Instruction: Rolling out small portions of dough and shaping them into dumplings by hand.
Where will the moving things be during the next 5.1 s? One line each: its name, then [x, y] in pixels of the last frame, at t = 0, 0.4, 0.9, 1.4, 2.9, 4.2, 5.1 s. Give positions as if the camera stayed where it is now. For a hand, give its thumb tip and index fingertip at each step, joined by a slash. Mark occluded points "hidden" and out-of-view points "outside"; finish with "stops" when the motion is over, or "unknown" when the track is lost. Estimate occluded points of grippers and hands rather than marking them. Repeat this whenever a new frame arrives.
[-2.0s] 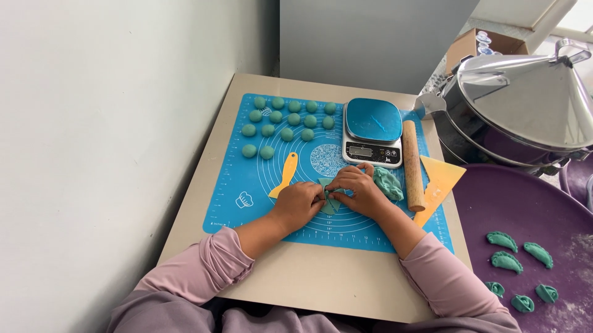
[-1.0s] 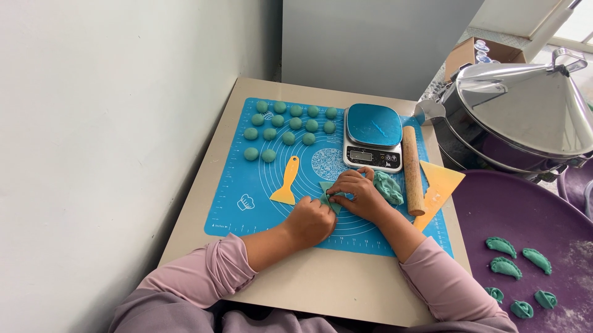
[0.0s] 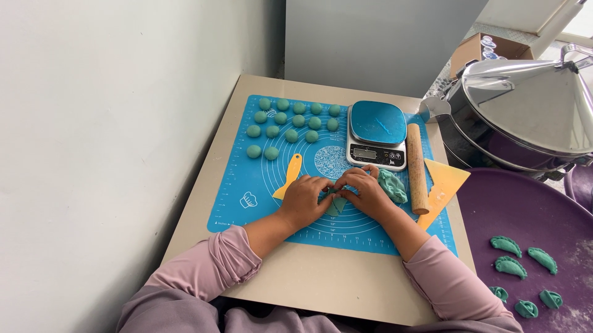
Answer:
right hand: [335, 192]/[337, 188] [338, 192]/[338, 186] [337, 195]/[337, 192] [337, 197]/[336, 192] [328, 218]/[327, 209] [341, 196]/[337, 191] [341, 192]/[338, 181]

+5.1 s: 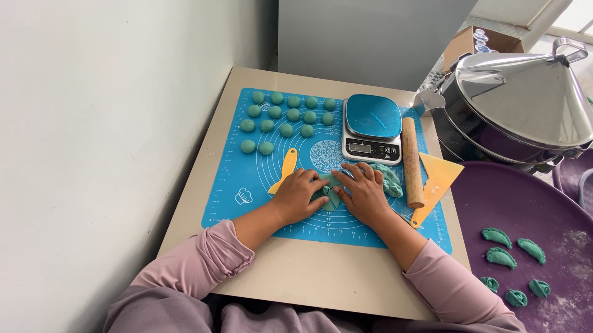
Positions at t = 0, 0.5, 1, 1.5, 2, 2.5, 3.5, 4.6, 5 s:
left hand: [328, 198]/[327, 183] [336, 204]/[326, 178] [329, 177]/[330, 174] [331, 175]/[330, 172] [331, 174]/[333, 172] [332, 175]/[333, 173] [314, 189]/[318, 181] [323, 210]/[325, 203] [331, 221]/[332, 205]
right hand: [336, 187]/[333, 176] [338, 184]/[337, 175] [343, 183]/[345, 182] [342, 185]/[343, 182] [339, 188]/[338, 184] [344, 186]/[342, 182] [347, 192]/[350, 186] [345, 195]/[344, 188] [346, 194]/[343, 191]

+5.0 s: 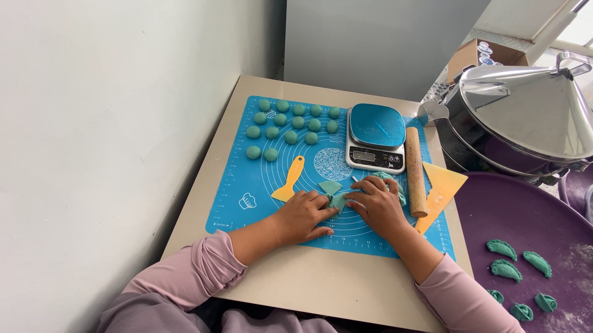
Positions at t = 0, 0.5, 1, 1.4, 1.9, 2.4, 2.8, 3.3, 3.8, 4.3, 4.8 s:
left hand: [334, 228]/[335, 212] [337, 231]/[336, 215] [339, 220]/[335, 210] [340, 204]/[334, 199] [340, 206]/[335, 201] [342, 208]/[335, 203] [340, 203]/[335, 201] [343, 206]/[336, 202] [342, 206]/[342, 202] [340, 206]/[343, 201] [332, 209]/[335, 199]

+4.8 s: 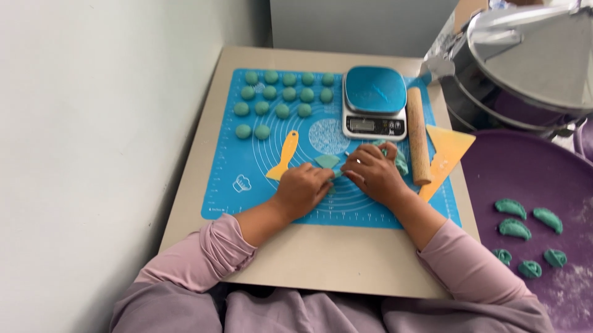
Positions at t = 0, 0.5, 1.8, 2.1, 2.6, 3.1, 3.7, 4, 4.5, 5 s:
left hand: [329, 184]/[332, 173] [322, 184]/[323, 175] [323, 177]/[323, 177] [323, 181]/[324, 179] [318, 180]/[320, 176] [318, 180]/[320, 174] [316, 175]/[316, 175] [316, 176]/[314, 177] [316, 171]/[316, 165] [317, 176]/[323, 165]
right hand: [341, 171]/[347, 168] [340, 171]/[340, 169] [333, 163]/[331, 164] [335, 166]/[331, 164] [335, 165]/[331, 163] [332, 165]/[331, 162] [333, 166]/[328, 166] [333, 166]/[330, 163] stops

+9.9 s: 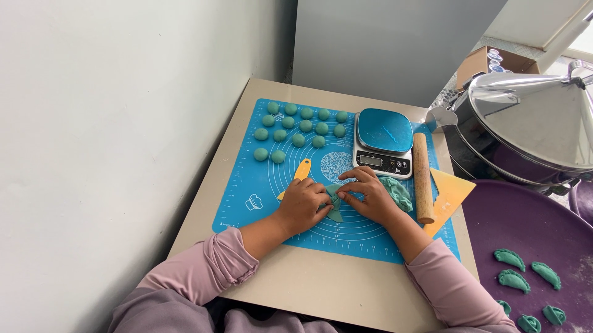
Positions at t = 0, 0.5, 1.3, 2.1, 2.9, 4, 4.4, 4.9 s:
left hand: [332, 205]/[329, 202] [332, 206]/[330, 203] [334, 205]/[331, 203] [334, 206]/[330, 203] [332, 210]/[330, 206] [332, 234]/[329, 216] [338, 236]/[332, 215] [338, 236]/[330, 214]
right hand: [339, 193]/[338, 194] [341, 198]/[341, 197] [341, 203]/[341, 202] [338, 206]/[339, 205] [339, 208]/[338, 205] [335, 229]/[334, 218] [337, 222]/[335, 212] [336, 222]/[329, 209]

